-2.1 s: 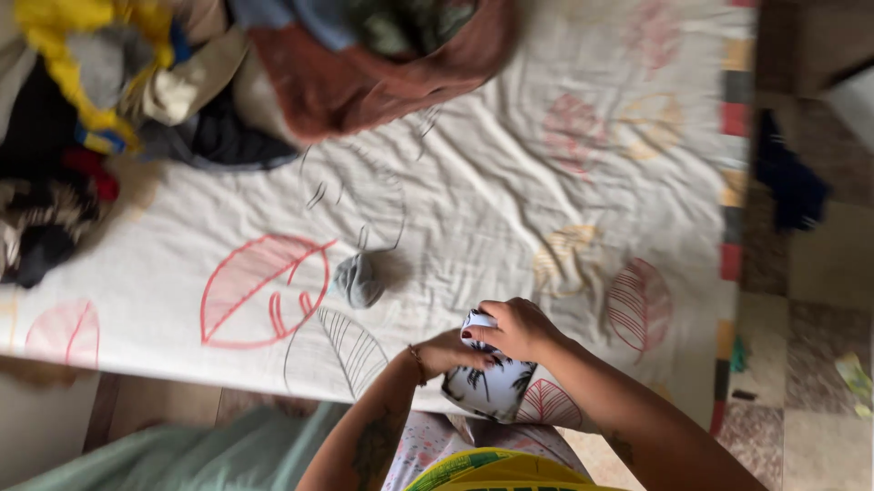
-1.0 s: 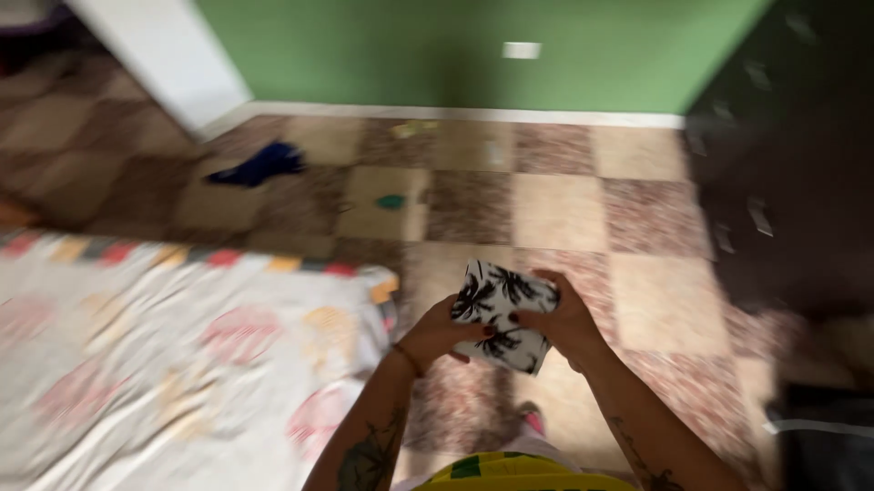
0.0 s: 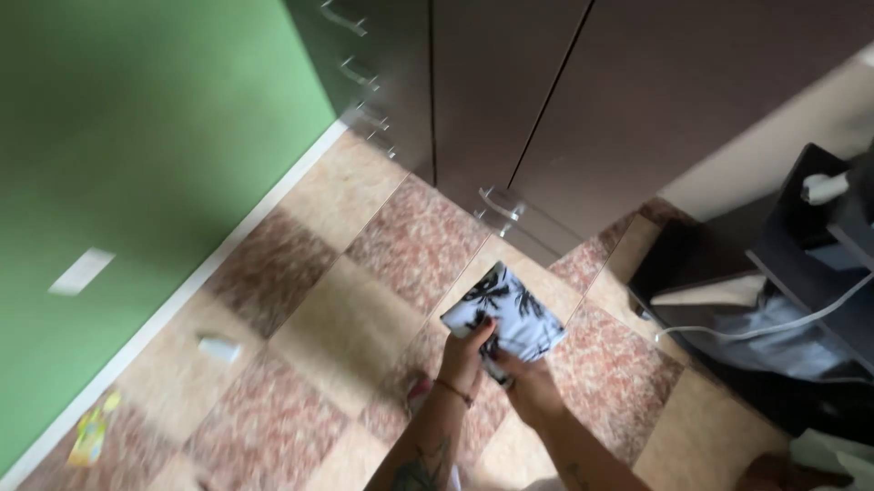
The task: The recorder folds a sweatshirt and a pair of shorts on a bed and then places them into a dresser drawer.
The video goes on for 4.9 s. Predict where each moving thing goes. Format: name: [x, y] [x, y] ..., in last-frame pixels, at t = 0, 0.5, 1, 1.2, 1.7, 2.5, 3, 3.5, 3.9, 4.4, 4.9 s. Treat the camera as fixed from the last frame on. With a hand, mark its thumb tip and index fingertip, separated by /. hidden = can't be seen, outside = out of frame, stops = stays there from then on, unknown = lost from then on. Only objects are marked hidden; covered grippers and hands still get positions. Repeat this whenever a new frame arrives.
palm-print folded shorts: [504, 319] [439, 207] [456, 180] [454, 185] [478, 211] [551, 208] [493, 249] [488, 214] [475, 201] stops
dark wooden drawer: [494, 228] [494, 228] [495, 239] [478, 245] stops
black garment with blue prints: hidden hidden [485, 141] [485, 141] [496, 189] [508, 246] [457, 195] [456, 227] [487, 263] [487, 205] [489, 210]
tan folded garment: hidden hidden [459, 235] [459, 235] [459, 235] [459, 235] [459, 235] [459, 235] [459, 235] [466, 249] [470, 255]
left hand: [492, 326]/[492, 318] [432, 257]/[430, 254] [448, 247]/[449, 245] [442, 252]/[442, 250] [472, 279]/[473, 277] [511, 292]/[499, 284] [446, 241]/[433, 231] [454, 263]/[442, 251] [486, 269]/[477, 257] [468, 252]/[445, 242] [470, 260]/[452, 246]
right hand: [500, 357]/[502, 332] [485, 242]/[504, 222] [471, 251]/[489, 230] [454, 281]/[471, 271] [495, 305]/[485, 309] [591, 289]/[598, 283] [498, 305]/[500, 300] [505, 287]/[511, 276] [505, 278]/[499, 273] [490, 218]/[493, 227] [483, 252]/[488, 262]

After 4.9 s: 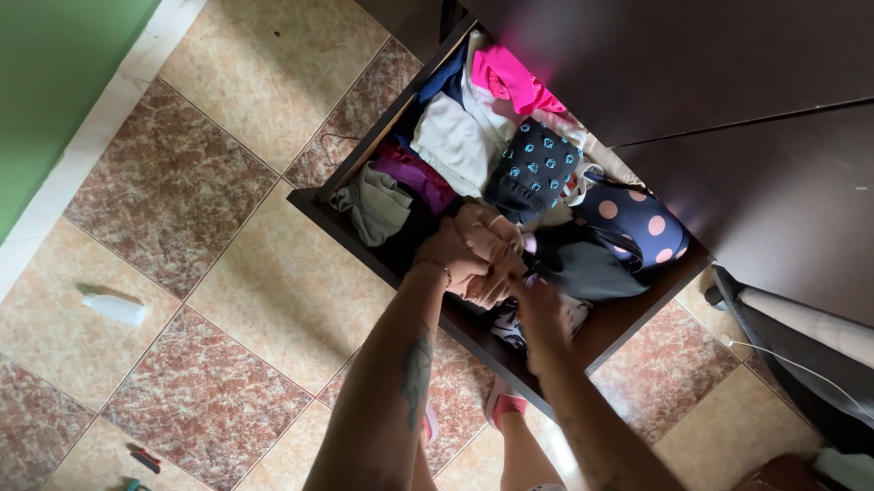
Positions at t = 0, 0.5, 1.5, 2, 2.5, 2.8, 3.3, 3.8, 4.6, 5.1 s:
black garment with blue prints: [534, 168] [534, 168] [533, 168] [585, 194] [538, 324] stops
tan folded garment: [488, 254] [473, 246] [469, 246] [463, 230] [463, 237] [464, 236] [449, 257] stops
cream folded garment: [545, 158] [545, 158] [545, 158] [545, 158] [545, 158] [543, 146] [593, 279] [559, 286] [556, 313] [558, 375]
left hand: [486, 272]/[454, 230] [470, 267]/[443, 211] [463, 269]/[445, 208] [475, 231]/[459, 205] [475, 299]/[459, 219] [488, 289]/[465, 222] [559, 263]/[560, 217] [527, 258]/[523, 244] [538, 318]/[536, 293] [545, 335]/[581, 342]
right hand: [515, 272]/[520, 281] [494, 242]/[523, 253] [525, 197]/[537, 206] [593, 214]/[589, 211] [517, 238]/[534, 209] [535, 185]/[550, 153] [624, 305]/[598, 277] [546, 320]/[558, 304] [556, 311]/[556, 301] [576, 288]/[581, 279]

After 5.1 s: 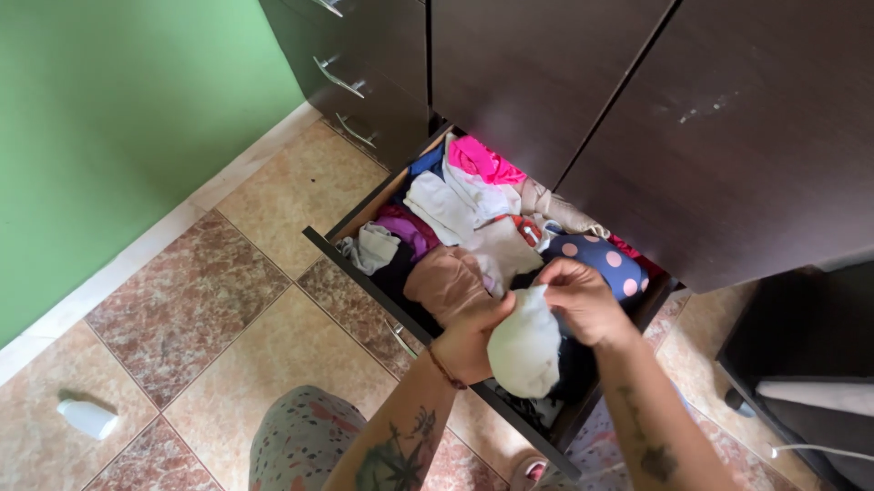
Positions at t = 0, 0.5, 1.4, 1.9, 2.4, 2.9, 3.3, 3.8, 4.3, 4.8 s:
cream folded garment: [526, 344] [546, 304] [525, 342] stops
off-white folded garment: [500, 250] [500, 250] [486, 240] [495, 247] [500, 245] [479, 223] [479, 216] [491, 217] [483, 212] [484, 231]
red-orange striped garment: [526, 229] [526, 229] [526, 229] [526, 229] [526, 229] [498, 246] [508, 248] [507, 252] [503, 262] hidden
left hand: [506, 296]/[541, 310] [539, 281]/[540, 273] [499, 292]/[483, 277] [484, 288]/[473, 260] [492, 269]/[482, 242] [477, 251]/[470, 240] [476, 237]/[466, 232] [474, 237]/[467, 234] [474, 234]/[464, 224] [510, 285]/[495, 234]
right hand: [538, 287]/[542, 279] [550, 316]/[555, 290] [497, 269]/[505, 270] [478, 287]/[463, 255] [535, 236]/[545, 217] [515, 233]/[523, 235] [515, 254]/[521, 255] [505, 251]/[516, 258] [496, 262]/[495, 257] [512, 245]/[514, 223]

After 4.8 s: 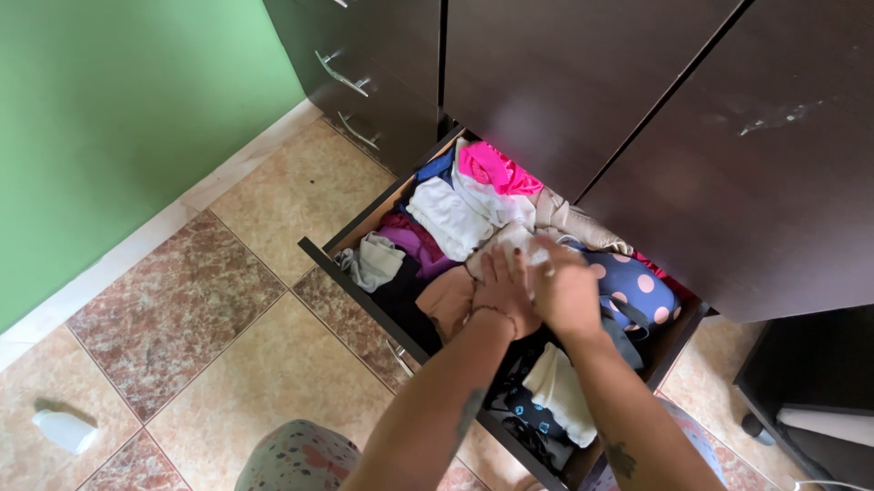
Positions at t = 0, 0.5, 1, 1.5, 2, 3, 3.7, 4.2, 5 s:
tan folded garment: [445, 300] [466, 311] [459, 315] [508, 298] [517, 252] [529, 258] stops
black folded garment: hidden hidden hidden [452, 334] [466, 309] [473, 325] [508, 265] [498, 299] [569, 340]
left hand: [532, 310]/[516, 254] [471, 313]/[457, 269] [468, 301]/[436, 283] [502, 258]/[486, 249] [445, 279]/[439, 272] [471, 311]/[450, 267] [442, 222]/[501, 220] [419, 273]/[487, 250] [492, 236]/[489, 216]
right hand: [537, 268]/[539, 243] [490, 280]/[496, 247] [476, 324]/[479, 297] [523, 295]/[529, 238] [512, 262]/[522, 233] [477, 325]/[475, 311] [516, 243]/[501, 224] [492, 275]/[512, 235] [597, 306]/[591, 295]

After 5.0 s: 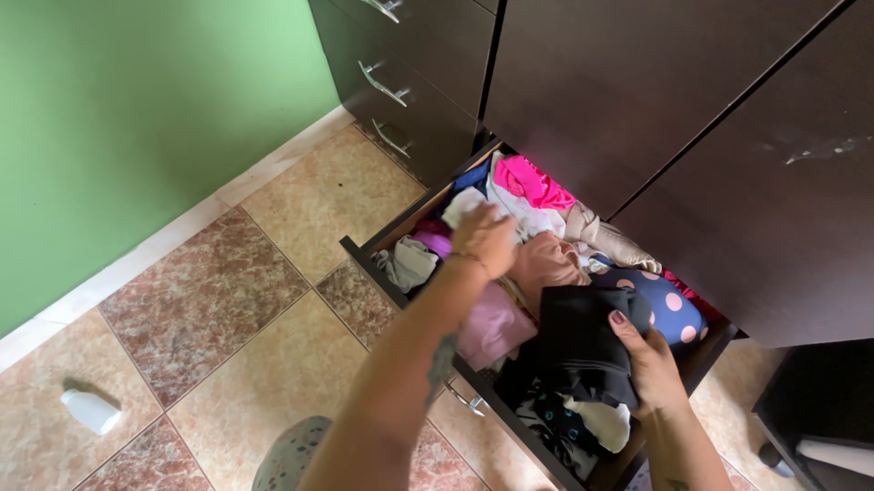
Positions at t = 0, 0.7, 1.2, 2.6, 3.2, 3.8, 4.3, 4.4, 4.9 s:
black folded garment: [589, 345] [547, 263] [552, 252] [572, 311] stops
white folded garment: [470, 211] [467, 230] [467, 235] [474, 234] [479, 234] [478, 231] [478, 237] [479, 237] [470, 229]
light pink folded garment: [493, 327] [493, 327] [493, 327] [634, 231] [564, 253] stops
pale gray folded garment: hidden hidden hidden [484, 325] [484, 325] [484, 325] [467, 329] [475, 327] [507, 319]
left hand: [511, 243]/[509, 224] [470, 253]/[488, 225] [471, 253]/[475, 229] [480, 263]/[466, 231] [482, 263]/[468, 230] [489, 258]/[470, 233] [474, 239]/[471, 231] [470, 232]/[469, 227] [418, 265]/[417, 255]
right hand: [614, 318]/[607, 307] [570, 263]/[575, 256] [514, 273]/[531, 231] [630, 261]/[645, 222] [596, 250]/[614, 238] [498, 292]/[503, 278] [467, 350]/[475, 324] [476, 349]/[484, 317] [500, 322]/[516, 304]

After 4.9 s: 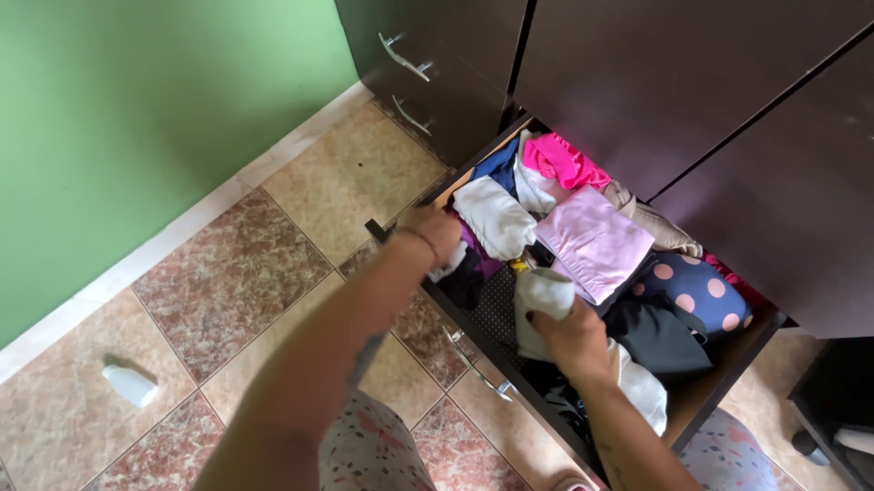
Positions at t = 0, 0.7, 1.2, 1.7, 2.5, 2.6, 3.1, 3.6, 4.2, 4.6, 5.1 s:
white folded garment: [494, 217] [494, 217] [494, 217] [494, 217] [494, 217] [494, 217] [494, 217] [494, 217] [515, 195] [507, 234] [543, 343]
pale gray folded garment: [542, 308] [515, 324] [510, 308] [500, 313] hidden hidden hidden hidden hidden hidden hidden
crumpled gray garment: [445, 259] [433, 235] [424, 236] [416, 234] [441, 221] [441, 222] [431, 235] stops
left hand: [445, 249]/[444, 239] [460, 249]/[443, 234] [454, 244]/[430, 227] [439, 230]/[433, 226] [456, 234]/[443, 220] [460, 239]/[448, 222] [475, 262]/[467, 247] [458, 252]/[455, 251] [507, 233]/[508, 236] [478, 205]/[516, 207] [532, 303]/[531, 288]
right hand: [534, 312]/[551, 292] [512, 341]/[524, 314] [496, 328]/[500, 321] [498, 328]/[517, 292] [458, 275]/[457, 269] [463, 280]/[467, 275] [479, 255]/[461, 267] [477, 261]/[490, 259] [525, 182]/[528, 174] [516, 290]/[510, 251] [553, 344]/[544, 319]

